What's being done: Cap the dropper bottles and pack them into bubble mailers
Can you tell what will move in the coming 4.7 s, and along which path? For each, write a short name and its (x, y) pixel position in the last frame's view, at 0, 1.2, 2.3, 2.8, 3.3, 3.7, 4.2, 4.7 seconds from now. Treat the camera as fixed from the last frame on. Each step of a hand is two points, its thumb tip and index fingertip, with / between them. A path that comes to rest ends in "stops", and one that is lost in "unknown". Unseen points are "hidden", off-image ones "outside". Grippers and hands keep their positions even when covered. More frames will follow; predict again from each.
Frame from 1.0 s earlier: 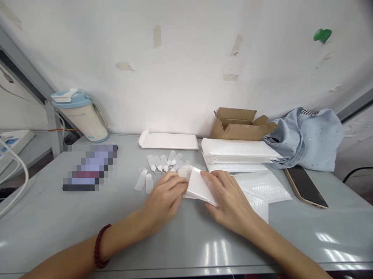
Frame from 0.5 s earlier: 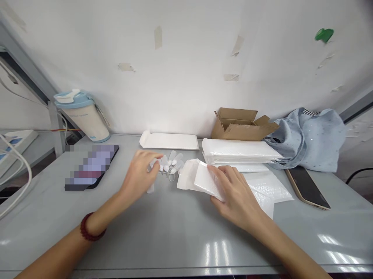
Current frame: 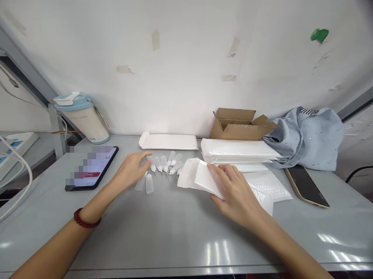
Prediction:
white bubble mailer: (227, 187) (221, 185) (219, 192) (223, 192) (229, 193) (227, 196) (230, 193) (259, 147)
small translucent dropper bottle: (152, 163) (158, 155) hidden hidden hidden hidden hidden hidden
left hand: (151, 160)/(153, 154) (155, 154)/(153, 146) (181, 179)/(176, 194) (179, 173)/(176, 192) (186, 193)/(194, 186) (185, 198)/(194, 189) (189, 203)/(195, 196) (214, 152)/(213, 163)
right hand: (217, 192)/(209, 167) (217, 193)/(206, 167) (211, 192)/(197, 176) (207, 193)/(193, 182) (207, 196)/(195, 186) (212, 208)/(204, 212) (212, 216)/(197, 205) (220, 185)/(225, 179)

